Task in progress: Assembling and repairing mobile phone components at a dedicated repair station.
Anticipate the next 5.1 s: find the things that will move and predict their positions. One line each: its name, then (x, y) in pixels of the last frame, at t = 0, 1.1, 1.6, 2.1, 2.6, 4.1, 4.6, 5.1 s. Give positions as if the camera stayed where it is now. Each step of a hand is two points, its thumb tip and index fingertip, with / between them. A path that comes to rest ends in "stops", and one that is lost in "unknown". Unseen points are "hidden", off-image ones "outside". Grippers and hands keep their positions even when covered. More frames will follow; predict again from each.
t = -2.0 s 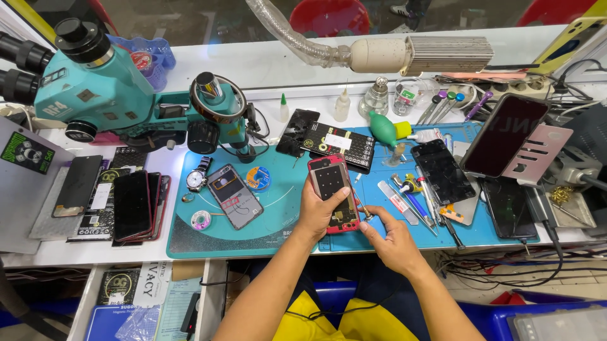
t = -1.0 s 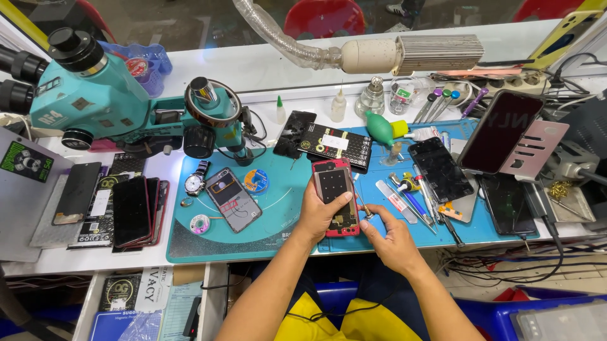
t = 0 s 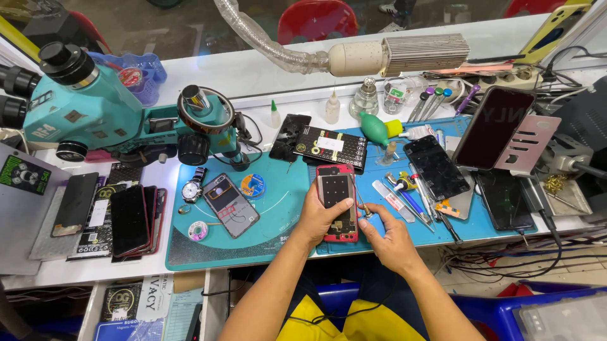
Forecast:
red phone frame: (337, 203) (319, 192) (318, 192) (318, 192) (318, 192) (323, 197) (325, 203) (325, 205)
left hand: (356, 202)/(340, 182) (332, 185)/(309, 170) (333, 188)/(309, 174) (334, 188)/(310, 175) (334, 188)/(312, 174) (340, 194)/(317, 173) (339, 196)/(323, 176) (340, 202)/(326, 184)
right hand: (361, 219)/(359, 208) (359, 234)/(356, 217) (362, 228)/(353, 216) (363, 229)/(355, 217) (362, 231)/(355, 217) (365, 226)/(360, 204) stops

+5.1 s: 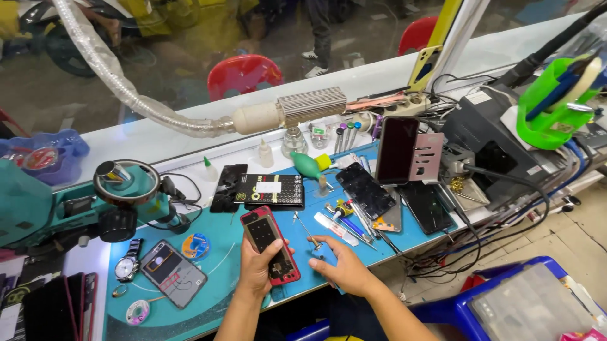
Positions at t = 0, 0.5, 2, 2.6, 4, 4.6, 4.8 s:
red phone frame: (269, 246) (276, 246) (262, 257) (258, 259) (249, 264) stops
blue rotary glue remover tool: (321, 250) (321, 252) (332, 242) (327, 244) (306, 267) stops
left hand: (282, 239)/(268, 225) (294, 241)/(278, 226) (283, 239)/(250, 223) (269, 244)/(253, 226) (249, 257)/(239, 234) stops
right hand: (310, 259)/(307, 239) (309, 262)/(310, 247) (325, 243)/(319, 236) (320, 249)/(314, 238) (298, 278)/(295, 255) stops

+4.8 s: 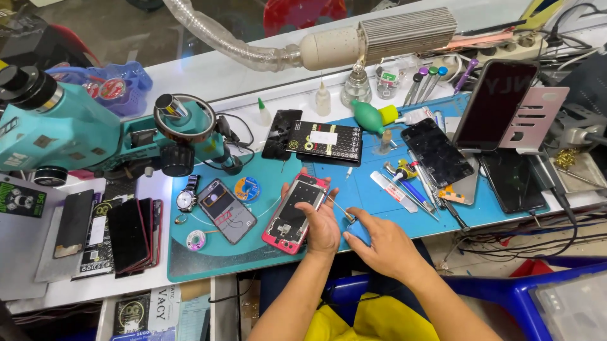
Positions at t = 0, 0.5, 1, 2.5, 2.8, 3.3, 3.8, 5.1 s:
red phone frame: (296, 214) (297, 213) (296, 212) (297, 212) (296, 213) (296, 213) (300, 206) (307, 206)
blue rotary glue remover tool: (355, 225) (352, 228) (353, 226) (357, 224) (356, 223) (356, 222) (370, 223) (371, 220)
left hand: (296, 208)/(289, 181) (297, 204)/(284, 183) (296, 204)/(283, 183) (300, 203)/(292, 180) (298, 204)/(292, 180) (296, 202)/(292, 179) (302, 190)/(295, 172) (330, 190)/(305, 174)
right hand: (346, 235)/(346, 211) (343, 238)/(343, 213) (343, 236)/(345, 210) (346, 233)/(349, 206) (347, 232)/(350, 205) (348, 232)/(351, 205) (362, 232)/(364, 205) (361, 230)/(364, 202)

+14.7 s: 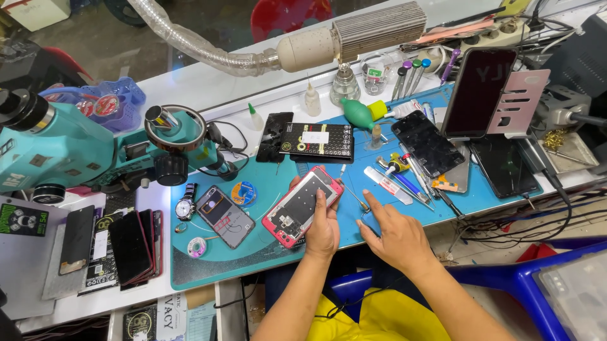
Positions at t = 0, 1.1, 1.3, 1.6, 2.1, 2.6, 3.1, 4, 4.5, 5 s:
red phone frame: (303, 207) (303, 208) (303, 208) (305, 207) (316, 209) (317, 209) (318, 210) (304, 209) stops
left hand: (317, 190)/(298, 176) (314, 191)/(296, 177) (316, 190)/(298, 178) (320, 191)/(300, 178) (339, 195)/(316, 178) (341, 194)/(318, 178) (345, 194)/(322, 177) (323, 192)/(298, 181) (322, 193)/(298, 180) (326, 193)/(303, 179)

